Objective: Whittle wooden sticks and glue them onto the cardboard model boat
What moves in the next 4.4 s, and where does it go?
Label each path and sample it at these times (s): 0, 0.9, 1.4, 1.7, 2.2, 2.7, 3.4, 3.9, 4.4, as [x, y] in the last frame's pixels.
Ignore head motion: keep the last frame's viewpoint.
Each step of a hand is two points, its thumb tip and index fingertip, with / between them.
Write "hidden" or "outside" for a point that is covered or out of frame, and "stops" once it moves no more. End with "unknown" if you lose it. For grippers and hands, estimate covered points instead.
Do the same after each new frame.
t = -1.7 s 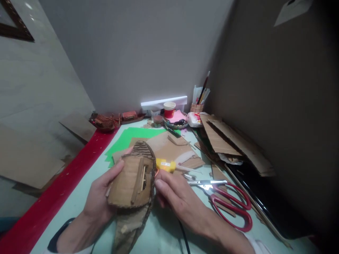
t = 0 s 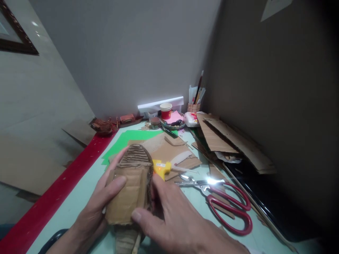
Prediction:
cardboard model boat: [130, 198] [129, 198] [131, 198] [131, 197] [131, 198] [131, 200] [130, 202] stops
left hand: [127, 169]/[125, 149] [131, 172]/[126, 151] [132, 173]/[129, 156] [132, 174]/[128, 157] [131, 172]/[131, 155] [131, 175]/[134, 157] [132, 173]/[138, 163] [131, 171]/[140, 156] [131, 170]/[139, 156]
right hand: [133, 212]/[138, 186] [131, 219]/[143, 183] [132, 218]/[145, 184] [131, 217]/[148, 184] [130, 216]/[148, 187] [129, 225]/[145, 188] [133, 210]/[143, 186] [135, 203]/[150, 194] [136, 204]/[152, 195]

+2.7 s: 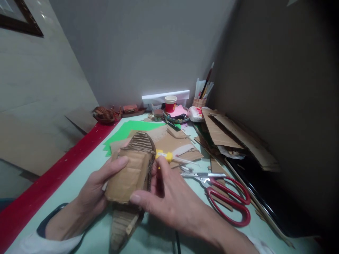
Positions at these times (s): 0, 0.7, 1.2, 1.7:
right hand: [129, 203]/[146, 172] [133, 190]/[143, 171] [136, 184]/[150, 179] [137, 185]/[152, 180]

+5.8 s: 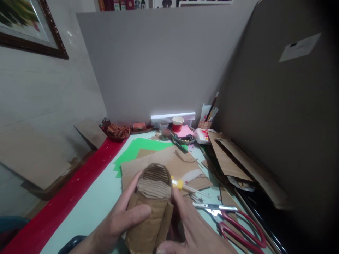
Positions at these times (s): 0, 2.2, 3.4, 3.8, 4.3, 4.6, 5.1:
cardboard model boat: [150, 215] [146, 214] [142, 215] [142, 215] [142, 215] [143, 215] [144, 220]
right hand: outside/[156, 190] [171, 233]/[170, 213] [161, 224]/[170, 216] [161, 224]/[169, 215] [162, 224]/[170, 216] [162, 225]/[170, 217] [161, 218]/[170, 216]

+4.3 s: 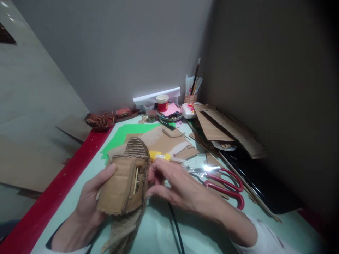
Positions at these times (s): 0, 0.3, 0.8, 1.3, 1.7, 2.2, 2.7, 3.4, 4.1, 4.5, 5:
left hand: [120, 168]/[128, 167] [121, 167]/[128, 166] [123, 163]/[137, 164] [125, 162]/[137, 158] [127, 164]/[140, 162] [129, 163]/[140, 160] [128, 163]/[137, 159] [126, 164]/[134, 159] [129, 165]/[137, 158] [129, 163]/[139, 159] [128, 163]/[140, 161]

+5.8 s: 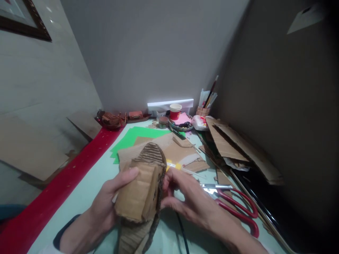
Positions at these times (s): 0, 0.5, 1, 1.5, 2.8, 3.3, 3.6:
left hand: [143, 170]/[149, 174] [143, 170]/[151, 167] [144, 170]/[152, 169] [143, 171]/[154, 171] [146, 175]/[153, 171] [146, 175]/[152, 169] [146, 174]/[151, 175]

